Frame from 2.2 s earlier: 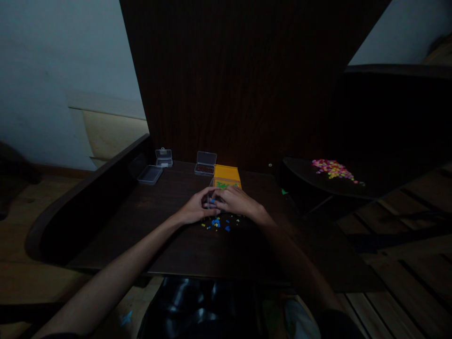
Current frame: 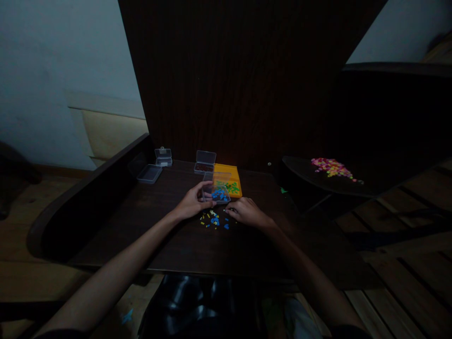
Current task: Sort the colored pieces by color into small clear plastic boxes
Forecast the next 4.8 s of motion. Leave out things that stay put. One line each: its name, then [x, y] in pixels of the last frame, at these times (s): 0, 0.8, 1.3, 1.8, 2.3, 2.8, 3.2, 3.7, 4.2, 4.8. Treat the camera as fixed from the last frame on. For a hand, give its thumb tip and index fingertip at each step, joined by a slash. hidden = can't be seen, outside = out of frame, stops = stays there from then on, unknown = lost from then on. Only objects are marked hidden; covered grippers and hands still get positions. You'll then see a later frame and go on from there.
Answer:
right hand: [227, 212]/[225, 210] [220, 197]/[218, 196] [219, 197]/[214, 194] [229, 198]/[222, 197] [232, 226]/[225, 220] [231, 229]/[226, 228] [236, 225]/[231, 221] [231, 230]/[227, 221] stops

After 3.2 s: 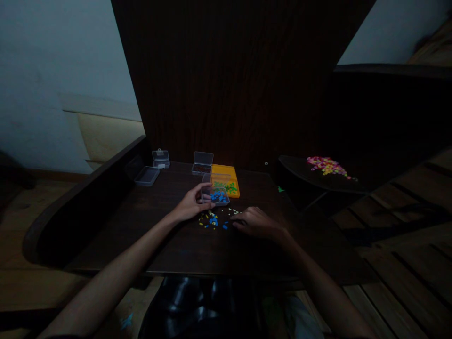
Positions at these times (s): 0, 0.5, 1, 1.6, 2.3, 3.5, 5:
right hand: [235, 225]/[229, 221] [230, 230]/[226, 221] [227, 230]/[227, 226] [228, 229]/[227, 224] [230, 229]/[226, 226] [216, 203]/[214, 198] [220, 200]/[208, 198]

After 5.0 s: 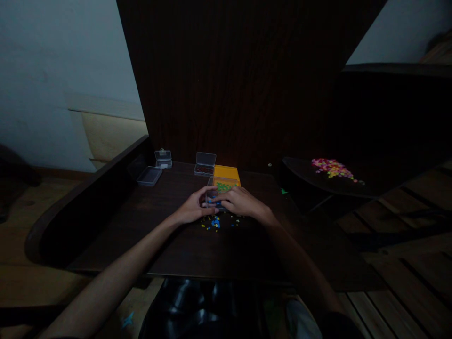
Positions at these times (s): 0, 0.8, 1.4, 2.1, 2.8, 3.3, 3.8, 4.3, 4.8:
right hand: [222, 202]/[210, 199] [236, 227]/[233, 225] [233, 225]/[232, 226] [220, 197]/[219, 194] [224, 197]/[217, 195] [227, 210]/[221, 211] [226, 230]/[221, 229] stops

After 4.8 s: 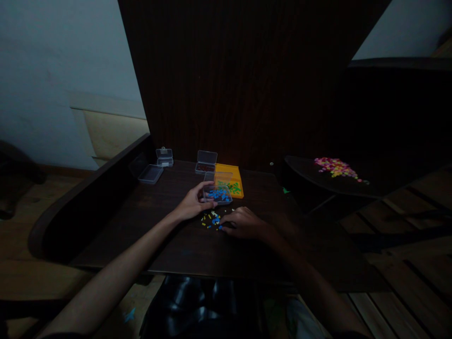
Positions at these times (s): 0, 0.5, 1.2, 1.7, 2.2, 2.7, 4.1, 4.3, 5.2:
right hand: [224, 229]/[220, 226] [225, 229]/[224, 228] [226, 203]/[224, 205] [225, 199]/[221, 200] [223, 198]/[221, 200] [223, 201]/[220, 201] [224, 200]/[221, 201] [223, 198]/[220, 197] [223, 223]/[216, 222]

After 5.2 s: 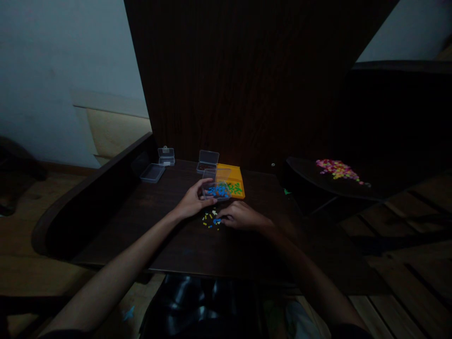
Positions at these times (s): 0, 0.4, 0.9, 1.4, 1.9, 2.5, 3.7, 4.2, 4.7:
left hand: [217, 202]/[213, 182] [218, 202]/[213, 182] [219, 205]/[216, 184] [221, 210]/[219, 187] [220, 209]/[219, 186] [219, 204]/[215, 184] [220, 212]/[221, 189] [218, 205]/[216, 183] [218, 202]/[214, 182]
right hand: [224, 223]/[217, 221] [228, 224]/[218, 222] [227, 222]/[225, 219] [223, 204]/[221, 201] [228, 198]/[225, 197] [227, 221]/[223, 221] [228, 206]/[221, 207] [231, 206]/[228, 207] [220, 219]/[219, 218]

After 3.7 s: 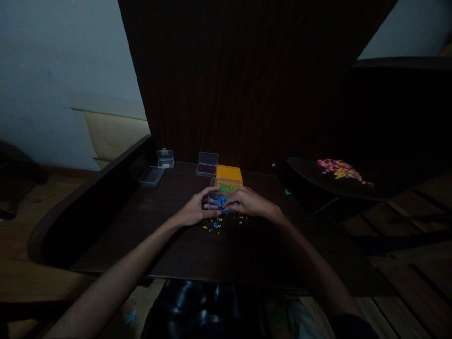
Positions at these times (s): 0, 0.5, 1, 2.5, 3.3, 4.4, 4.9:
left hand: [221, 215]/[221, 191] [219, 207]/[216, 186] [218, 205]/[214, 184] [218, 206]/[215, 185] [220, 213]/[220, 190] stops
right hand: [228, 209]/[222, 209] [231, 209]/[229, 210] [221, 221]/[220, 221] [231, 217]/[229, 217] [232, 207]/[228, 209] [236, 209]/[227, 210] [234, 212]/[230, 211]

